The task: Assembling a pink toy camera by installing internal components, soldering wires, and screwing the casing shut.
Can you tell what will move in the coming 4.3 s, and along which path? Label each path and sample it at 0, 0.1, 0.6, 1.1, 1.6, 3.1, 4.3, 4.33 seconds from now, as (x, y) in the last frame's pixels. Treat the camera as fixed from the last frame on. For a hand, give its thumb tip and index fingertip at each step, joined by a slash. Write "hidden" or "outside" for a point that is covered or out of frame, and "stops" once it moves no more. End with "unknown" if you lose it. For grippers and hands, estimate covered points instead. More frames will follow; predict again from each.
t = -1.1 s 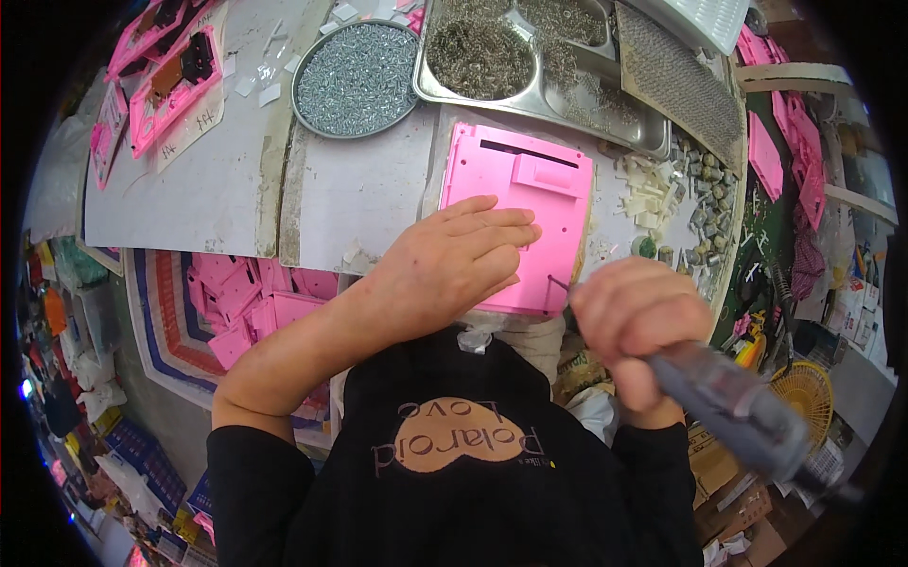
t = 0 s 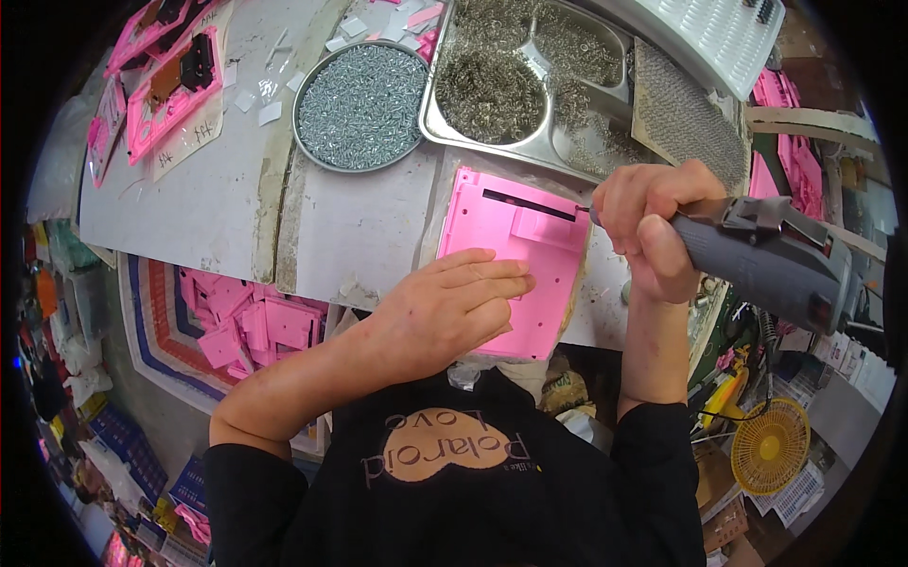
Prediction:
grey electric screwdriver: (738, 252) (740, 246) (713, 443) (705, 455) (711, 215) (628, 131) (613, 216) (609, 204)
small metal screw: hidden hidden (494, 359) (476, 300) (440, 188) hidden hidden hidden
left hand: (499, 326)/(502, 308) (502, 326)/(504, 309) (506, 376)/(494, 349) (493, 374)/(474, 345) (465, 319)/(434, 318) (496, 318)/(475, 318) (494, 317)/(484, 310) (494, 317)/(484, 309)
right hand: (648, 226)/(657, 212) (652, 223)/(656, 204) (689, 524)/(703, 469) (665, 538)/(679, 472) (649, 200)/(636, 155) (541, 127)/(533, 89) (458, 239)/(487, 192) (466, 241)/(489, 188)

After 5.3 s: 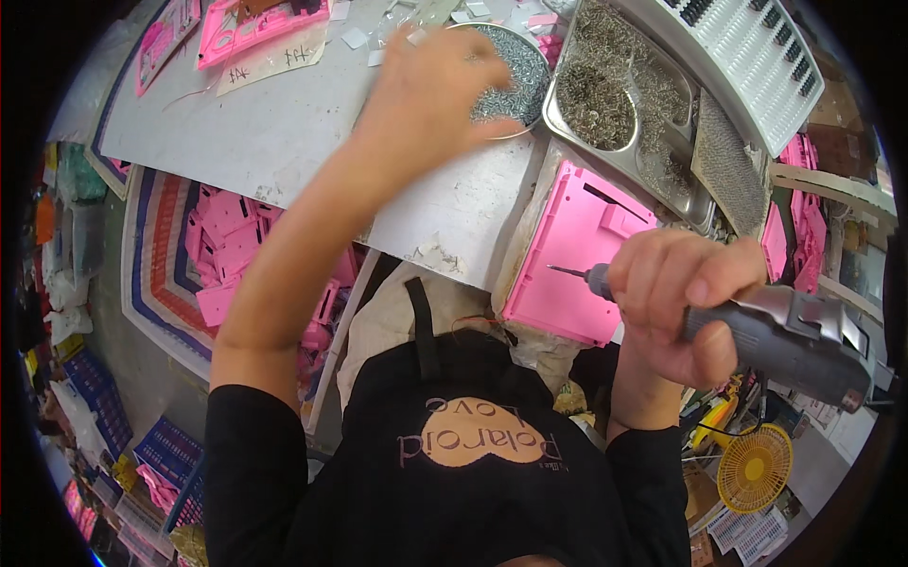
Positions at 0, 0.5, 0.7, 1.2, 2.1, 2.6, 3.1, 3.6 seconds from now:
pink toy camera casing: (582, 252) (582, 252) (582, 252) (582, 252) (582, 252) (579, 255) (585, 259) (209, 254)
grey electric screwdriver: (745, 333) (702, 367) (680, 386) (721, 386) (740, 406) (765, 330) (753, 385) (803, 370)
left hand: (504, 122)/(492, 102) (500, 98)/(501, 94) (513, 198)/(505, 194) (523, 300)/(529, 289) (506, 302)/(551, 283) (575, 292)/(609, 275) (599, 239)/(624, 194) (205, 278)/(211, 281)
right hand: (709, 365)/(705, 291) (564, 343)/(591, 323) (545, 341)/(568, 322) (676, 431)/(676, 359) (677, 409)/(681, 368) (736, 312)/(737, 277) (721, 369)/(724, 337) (804, 368)/(805, 335)

